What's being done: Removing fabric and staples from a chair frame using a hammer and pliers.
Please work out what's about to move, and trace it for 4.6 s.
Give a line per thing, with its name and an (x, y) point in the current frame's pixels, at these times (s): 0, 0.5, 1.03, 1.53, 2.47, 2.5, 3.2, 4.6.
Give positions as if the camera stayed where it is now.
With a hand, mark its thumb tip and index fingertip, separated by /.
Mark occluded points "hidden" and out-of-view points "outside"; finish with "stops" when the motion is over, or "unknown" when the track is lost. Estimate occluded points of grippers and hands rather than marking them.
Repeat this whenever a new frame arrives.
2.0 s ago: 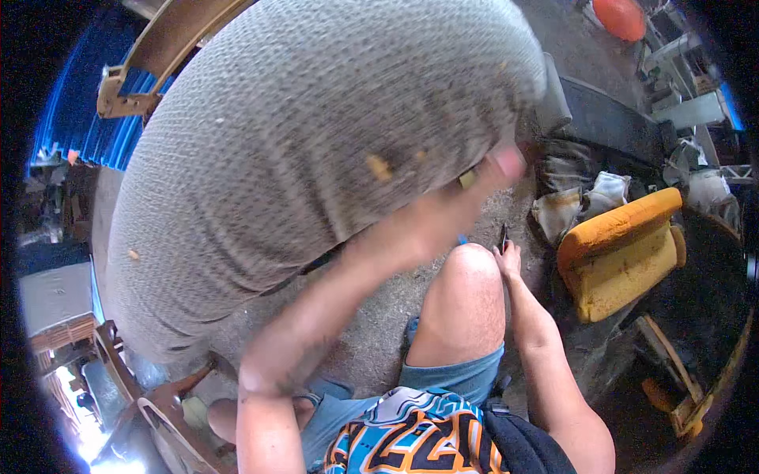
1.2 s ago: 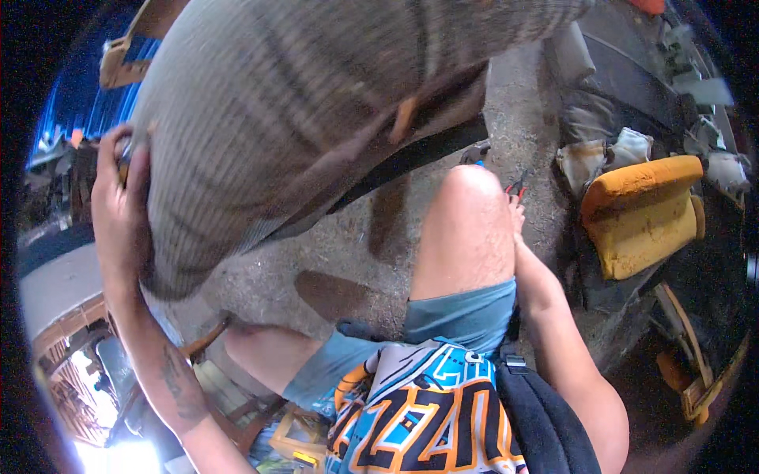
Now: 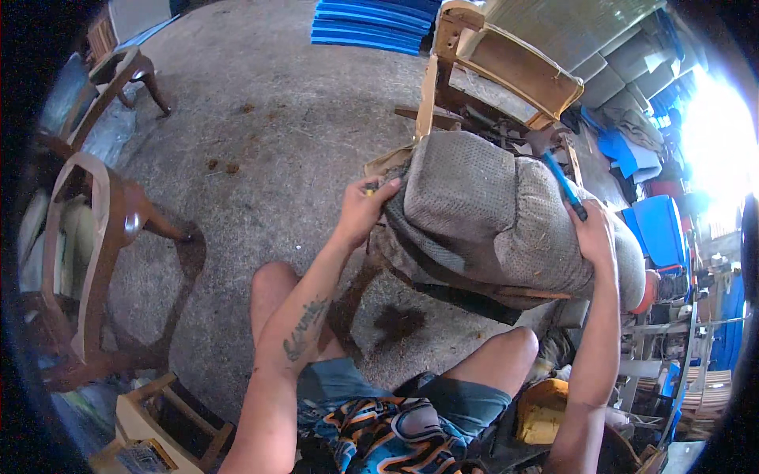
claw hammer with blue and black handle: (561, 180) (543, 198) (531, 234) (616, 160) (630, 80) (630, 81) (626, 88) (621, 32)
screwdriver with yellow and black handle: (371, 188) (366, 196) (557, 166) (534, 127) (561, 163) (562, 161) (557, 132) (554, 115)
left hand: (399, 182)/(400, 189) (382, 185)/(370, 194) (624, 198)/(606, 177) (598, 146)/(575, 129) (632, 174)/(617, 165) (631, 172)/(616, 163) (612, 138)/(597, 133) (591, 120)/(581, 115)
right hand: (568, 204)/(579, 206) (552, 229)/(568, 223) (547, 268)/(554, 246) (604, 214)/(604, 212) (649, 146)/(646, 156) (648, 145)/(644, 155) (650, 136)/(658, 160) (668, 99)/(671, 135)

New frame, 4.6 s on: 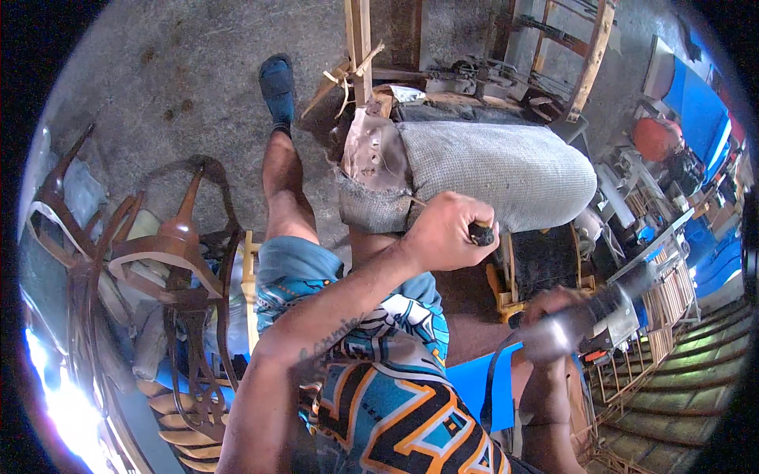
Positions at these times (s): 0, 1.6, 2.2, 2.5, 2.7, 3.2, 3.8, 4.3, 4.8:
claw hammer with blue and black handle: (567, 320) (534, 377) (462, 298) (478, 288) (496, 285) (464, 386) (424, 295) (500, 273) (396, 335)
screwdriver with yellow and black handle: (451, 218) (428, 234) (419, 239) (414, 245) (424, 251) (407, 250) (406, 235) (410, 248) (384, 244)
left hand: (491, 236)/(477, 234) (460, 255)/(442, 250) (439, 294)/(433, 279) (427, 289)/(422, 284) (433, 308)/(446, 292) (429, 270)/(413, 268) (416, 281)/(424, 264) (428, 292)/(421, 282) (400, 268)/(381, 259)
right hand: (542, 326)/(544, 307) (478, 332)/(496, 328) (443, 305)/(460, 303) (461, 291)/(472, 295) (484, 286)/(488, 290) (442, 377)/(451, 361) (400, 303)/(424, 294) (481, 274)/(484, 279) (391, 351)/(411, 332)

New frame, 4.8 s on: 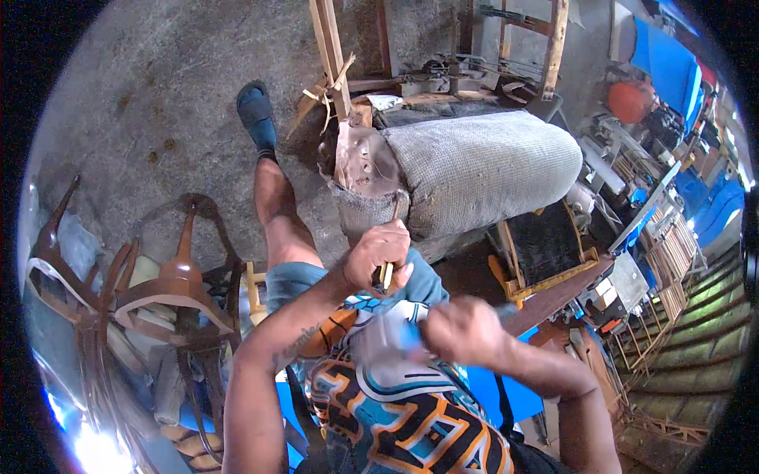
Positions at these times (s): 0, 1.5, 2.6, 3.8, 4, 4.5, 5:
claw hammer with blue and black handle: (417, 335) (469, 249) (586, 306) (541, 178) (525, 166) (486, 111) (451, 72)
screwdriver with yellow and black handle: (389, 249) (403, 234) (443, 205) (388, 134) (387, 140) (387, 144) (391, 155)
left hand: (409, 270)/(389, 264) (412, 251)/(412, 248) (488, 198)/(467, 211) (399, 78)/(394, 99) (392, 82)/(393, 99) (404, 109)/(398, 114) (408, 126)/(404, 129)
right hand: (415, 352)/(432, 329) (448, 256)/(462, 256) (586, 323)/(569, 293) (532, 177)/(527, 188) (517, 170)/(516, 180) (474, 99)/(477, 99) (438, 80)/(442, 90)

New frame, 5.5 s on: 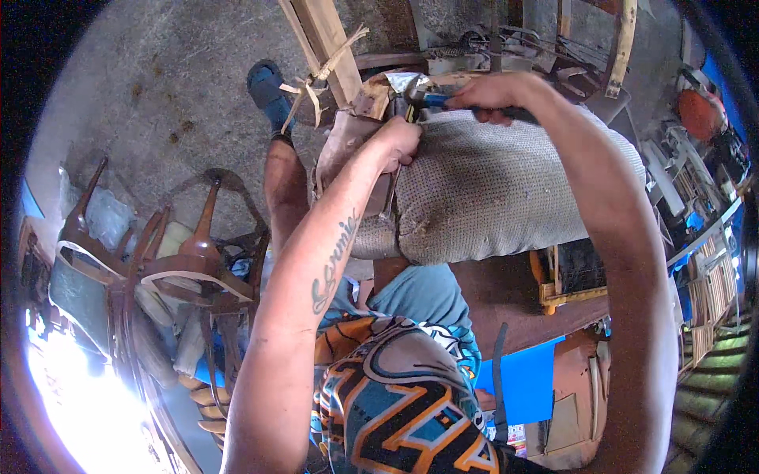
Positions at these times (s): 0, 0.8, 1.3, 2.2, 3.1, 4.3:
claw hammer with blue and black handle: (457, 102) (481, 61) (443, 98) (444, 79) (452, 58) (511, 83)
screwdriver with yellow and black handle: (397, 156) (403, 157) (399, 160) (391, 153) (395, 153) (445, 297)
left hand: (430, 130)/(424, 132) (428, 129)/(423, 132) (426, 132)/(420, 135) (417, 122)/(409, 125) (421, 131)/(413, 127) (485, 331)/(473, 318)
right hand: (453, 93)/(458, 99) (468, 68)/(473, 68) (441, 92)/(453, 97) (449, 84)/(449, 74) (462, 56)/(459, 38) (509, 94)/(520, 77)

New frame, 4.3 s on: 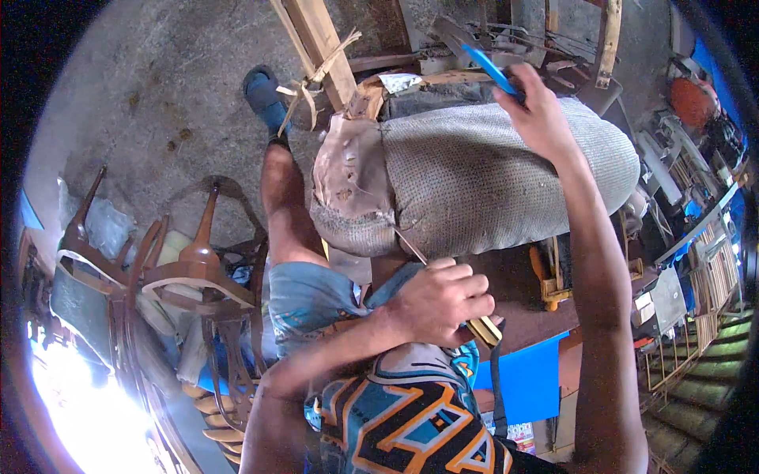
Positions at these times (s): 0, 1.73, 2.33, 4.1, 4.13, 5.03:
claw hammer with blue and black handle: (498, 78) (522, 398) (544, 314) (501, 305) (514, 302) (521, 292)
screwdriver with yellow and black handle: (445, 288) (432, 267) (445, 291) (435, 244) (437, 256) (434, 239)
left hand: (486, 320)/(474, 308) (470, 293)/(462, 285) (470, 326)/(468, 323) (475, 270)/(465, 258) (473, 282)/(465, 270) (455, 260)/(449, 257)
right hand: (497, 88)/(507, 72) (489, 367)/(493, 368) (533, 316)/(525, 305) (530, 340)/(538, 319) (513, 306)/(526, 294) (514, 295)/(509, 307)

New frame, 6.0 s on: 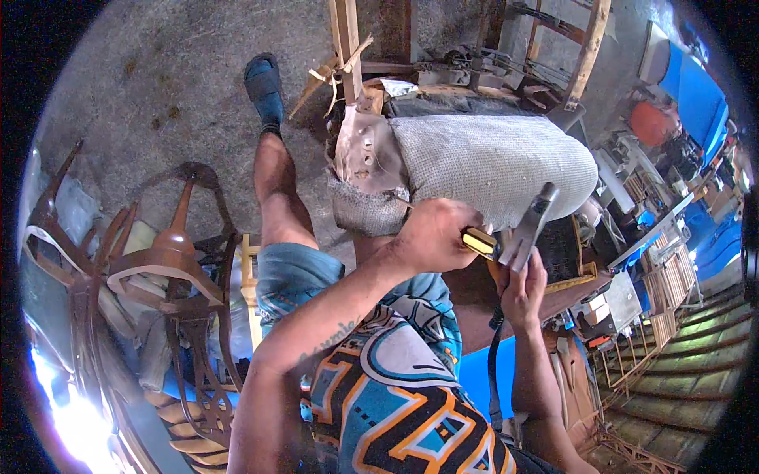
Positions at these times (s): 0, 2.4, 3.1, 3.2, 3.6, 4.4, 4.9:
claw hammer with blue and black handle: (519, 255) (450, 261) (532, 259) (527, 256) (525, 256) (540, 237) (563, 238)
screwdriver with yellow and black handle: (445, 225) (413, 228) (438, 250) (435, 240) (439, 245) (440, 221) (445, 203)
left hand: (477, 242)/(470, 234) (435, 257)/(439, 252) (457, 278)/(466, 260) (460, 272)/(467, 254) (465, 272)/(468, 257) (475, 236)/(467, 228) (475, 219)/(470, 210)
right hand: (518, 256)/(512, 256) (438, 269)/(448, 273) (523, 253)/(511, 254) (518, 252)/(507, 253) (514, 254)/(504, 254) (524, 242)/(517, 241) (554, 251)/(539, 243)

